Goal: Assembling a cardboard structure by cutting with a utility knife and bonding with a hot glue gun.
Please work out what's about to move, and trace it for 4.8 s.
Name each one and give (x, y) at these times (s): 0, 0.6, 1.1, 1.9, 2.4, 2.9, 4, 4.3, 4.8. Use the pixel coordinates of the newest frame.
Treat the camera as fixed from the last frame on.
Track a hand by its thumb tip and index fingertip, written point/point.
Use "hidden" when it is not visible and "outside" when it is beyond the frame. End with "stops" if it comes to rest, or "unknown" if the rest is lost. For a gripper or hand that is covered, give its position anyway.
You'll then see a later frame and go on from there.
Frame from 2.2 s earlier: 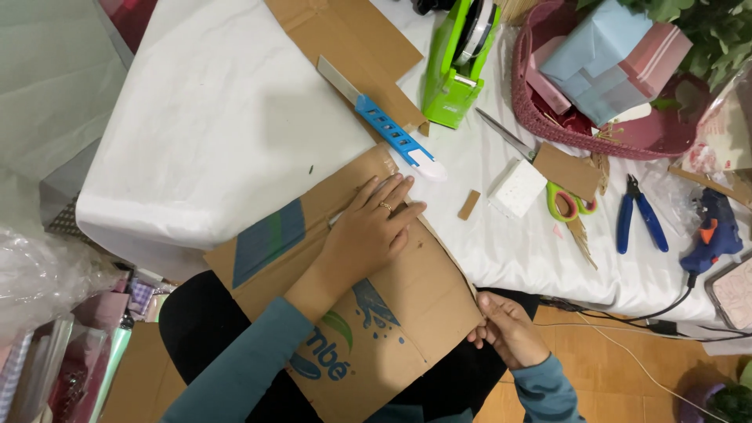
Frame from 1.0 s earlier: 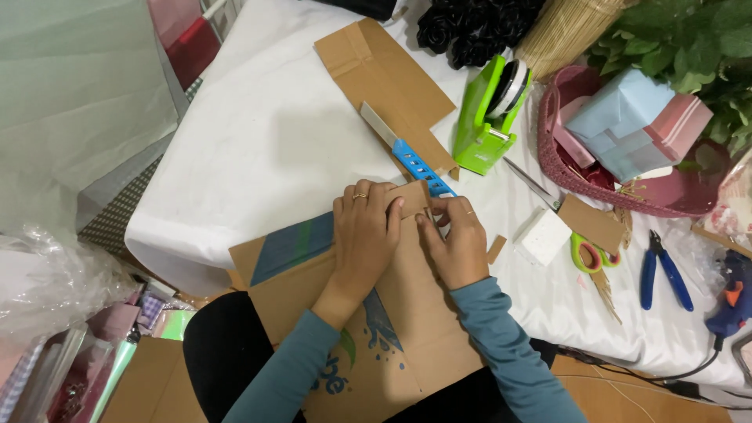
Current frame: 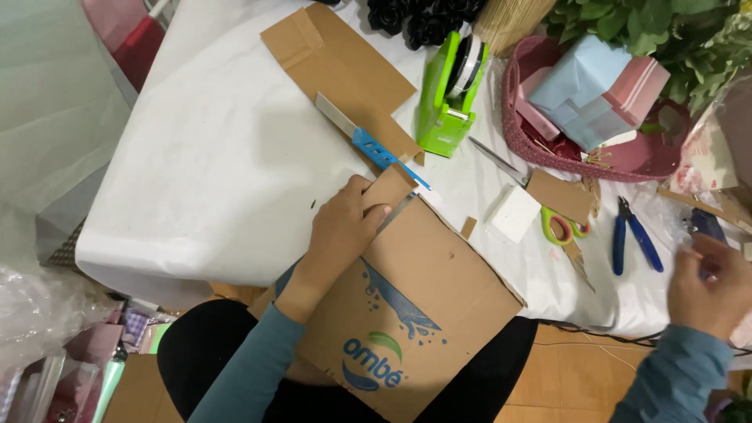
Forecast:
printed ombé cardboard sheet: (394, 300) (406, 296) (409, 299) (420, 300) (409, 297) (418, 302) (425, 304) stops
blue hot glue gun: (707, 229) (701, 236) (717, 249) (581, 216) (463, 189) (511, 180) outside outside (548, 287)
long thin cardboard strip: (709, 208) (709, 208) (691, 206) (474, 128) (484, 182) (518, 190) outside outside (682, 284)
left hand: (384, 208)/(369, 199) (393, 211)/(394, 204) (397, 215)/(390, 217) (393, 215)/(395, 211) (397, 221)/(369, 228) (401, 228)/(397, 220) (389, 220)/(385, 220) (392, 221)/(387, 222) (399, 224)/(399, 202)
right hand: (690, 249)/(693, 240) (683, 256)/(699, 273) (716, 277)/(719, 279) (587, 269)/(576, 240) (512, 236)/(515, 227) (505, 224)/(502, 213) (738, 269)/(737, 273) outside (509, 298)/(503, 282)

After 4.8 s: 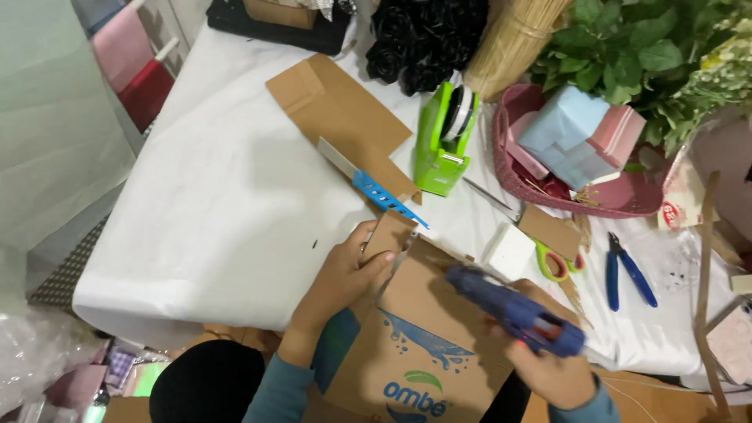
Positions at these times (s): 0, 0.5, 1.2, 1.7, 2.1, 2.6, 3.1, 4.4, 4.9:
printed ombé cardboard sheet: (421, 334) (400, 324) (392, 319) (392, 320) (396, 322) (415, 324) (421, 319) (412, 331) (403, 323)
blue hot glue gun: (519, 313) (437, 255) (442, 258) (442, 256) (446, 256) (584, 264) (692, 273) (658, 286) (658, 286)
white foam block: (510, 251) (510, 251) (510, 251) (510, 251) (510, 251) (510, 251) (510, 251) (510, 238) (455, 265)
left hand: (391, 254)/(391, 233) (378, 247)/(381, 207) (379, 246)/(381, 207) (379, 250)/(379, 209) (379, 253)/(381, 211) (385, 247)/(383, 202) (384, 242)/(380, 202) (385, 252)/(383, 206) (377, 254)/(377, 210)
right hand: (497, 326)/(492, 310) (430, 271)/(429, 268) (436, 274)/(433, 271) (429, 273)/(428, 278) (433, 274)/(432, 277) (555, 282)/(575, 275) (681, 271)/(673, 281) (497, 240)/(531, 222) (494, 276)/(444, 248)

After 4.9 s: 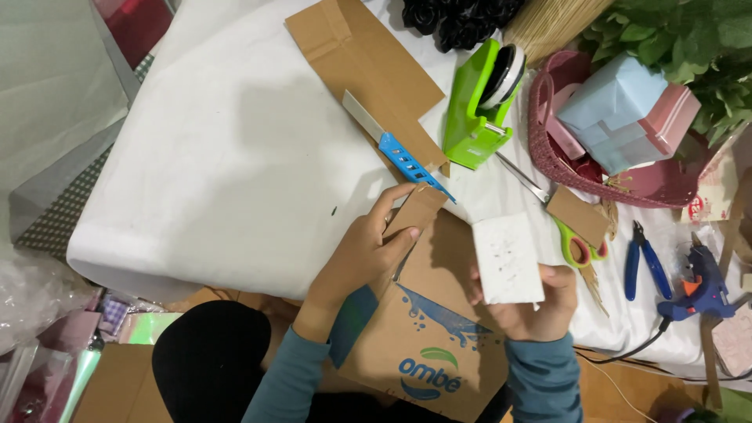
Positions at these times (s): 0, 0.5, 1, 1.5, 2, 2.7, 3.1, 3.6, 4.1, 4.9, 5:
printed ombé cardboard sheet: (437, 311) (434, 310) (433, 309) (435, 308) (434, 309) (432, 312) (429, 311) (445, 308) (437, 299) (426, 296) (427, 296)
white foam block: (508, 258) (461, 245) (488, 244) (487, 247) (483, 245) (425, 244) (430, 252) (421, 246) (411, 241) (396, 246) (395, 246)
left hand: (413, 236)/(415, 187) (400, 231)/(405, 193) (407, 233)/(419, 193) (408, 233)/(419, 192) (401, 233)/(413, 192) (381, 241)/(402, 183) (374, 246)/(394, 185) (385, 256)/(386, 200) (368, 233)/(378, 201) stops
right hand: (544, 272)/(487, 236) (489, 271)/(454, 221) (513, 266)/(472, 210) (514, 270)/(468, 213) (509, 267)/(469, 218) (451, 265)/(434, 217) (456, 275)/(431, 216) (454, 254)/(431, 214) (458, 258)/(410, 224) (424, 258)/(422, 238) (423, 254)/(422, 235)

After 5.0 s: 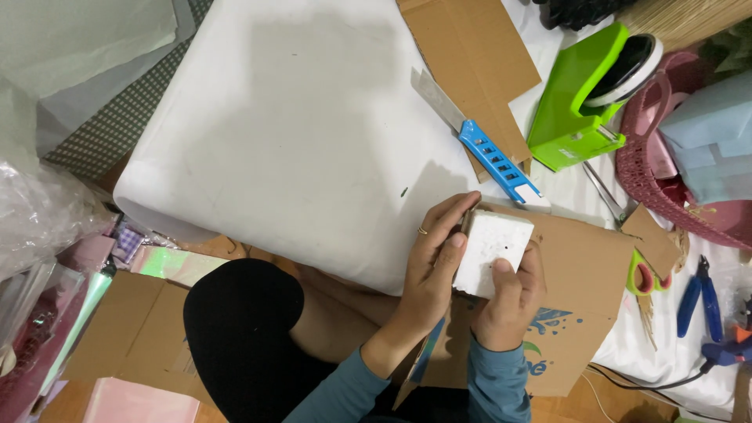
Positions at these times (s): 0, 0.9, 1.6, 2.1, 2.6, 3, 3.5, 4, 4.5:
printed ombé cardboard sheet: (517, 315) (518, 312) (520, 313) (521, 319) (532, 323) (529, 324) (529, 325) (529, 325) (504, 332)
white foam block: (493, 254) (492, 256) (492, 260) (477, 269) (469, 282) (468, 284) (467, 285) (468, 287) (475, 241)
left hand: (459, 233)/(473, 195) (464, 238)/(483, 204) (466, 237)/(488, 215) (456, 243)/(462, 228) (433, 238)/(450, 237) (427, 235)/(454, 247) (431, 239)/(452, 250) (435, 238)/(458, 255) (430, 238)/(418, 190)
right hand: (501, 261)/(498, 237) (499, 263)/(496, 243) (498, 267)/(495, 246) (477, 280)/(486, 266) (465, 291)/(481, 282) (464, 291)/(477, 290) (462, 292)/(476, 289) (464, 294)/(476, 290) (485, 257)/(489, 232)

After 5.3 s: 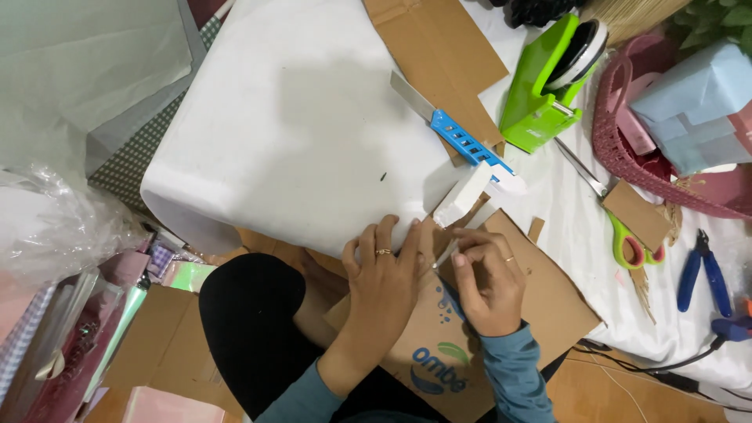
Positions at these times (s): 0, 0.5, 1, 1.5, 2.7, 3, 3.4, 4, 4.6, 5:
printed ombé cardboard sheet: (458, 320) (441, 300) (430, 278) (441, 270) (442, 273) (442, 273) stops
blue hot glue gun: (738, 325) (738, 325) (738, 325) outside (744, 306) (543, 203) (511, 189) (519, 188) (525, 188) (525, 191)
white foam block: (463, 195) (485, 169) (485, 139) (484, 135) (482, 133) (481, 134) (481, 134) (482, 134) (480, 135) (483, 144)
blue utility knife: (456, 134) (455, 139) (454, 113) stops
left hand: (416, 253)/(417, 223) (423, 214)/(419, 172) (480, 154)/(460, 125) (462, 151)/(451, 144) (464, 148)/(450, 145) (467, 147)/(449, 141) (467, 147)/(450, 140) (465, 146)/(450, 139) (464, 146)/(449, 140) (467, 154)/(453, 144)
right hand: (462, 252)/(464, 267) (466, 255)/(471, 224) (450, 230)/(460, 206) (744, 316)/(739, 323) (751, 310)/outside (526, 236)/(530, 230) (494, 223)/(498, 225) (506, 221)/(509, 227) (514, 213)/(521, 226) (522, 219)/(540, 239)

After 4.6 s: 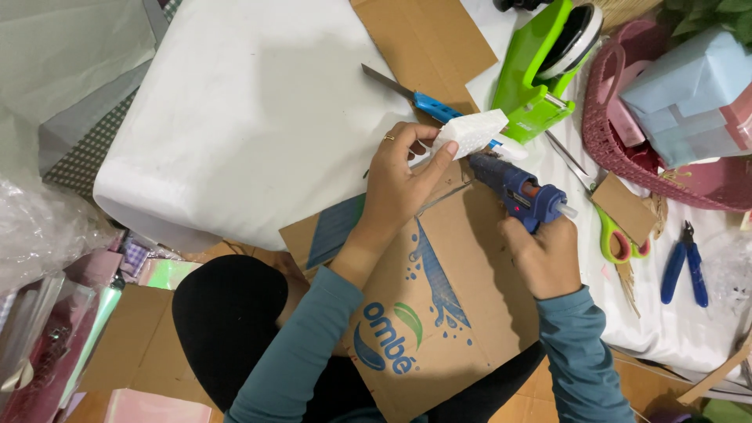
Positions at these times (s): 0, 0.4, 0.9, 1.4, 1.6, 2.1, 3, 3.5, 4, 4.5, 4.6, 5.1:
printed ombé cardboard sheet: (430, 280) (425, 279) (422, 293) stops
blue hot glue gun: (518, 190) (522, 192) (583, 218) (591, 234) (697, 220) (667, 236) stops
white foam block: (471, 133) (474, 142) (491, 156) (488, 157) (488, 157) (488, 157) (463, 159) (461, 156) (468, 157) stops
left hand: (454, 146)/(437, 137) (457, 153)/(442, 142) (462, 159)/(450, 147) (443, 140)/(454, 144) (435, 139)/(451, 143) (418, 133)/(428, 125) (442, 146)/(426, 110) (453, 160)/(451, 144) (452, 166)/(447, 153) stops
right hand: (507, 214)/(513, 229) (514, 221)/(533, 242) (557, 247)/(559, 260) (562, 264)/(558, 245) (674, 249)/(672, 234) (665, 247)/(665, 284) (502, 186)/(467, 149) (498, 187)/(462, 150) (539, 191)/(532, 137) (513, 187)/(511, 141) (513, 188)/(511, 147) (511, 188)/(508, 151)

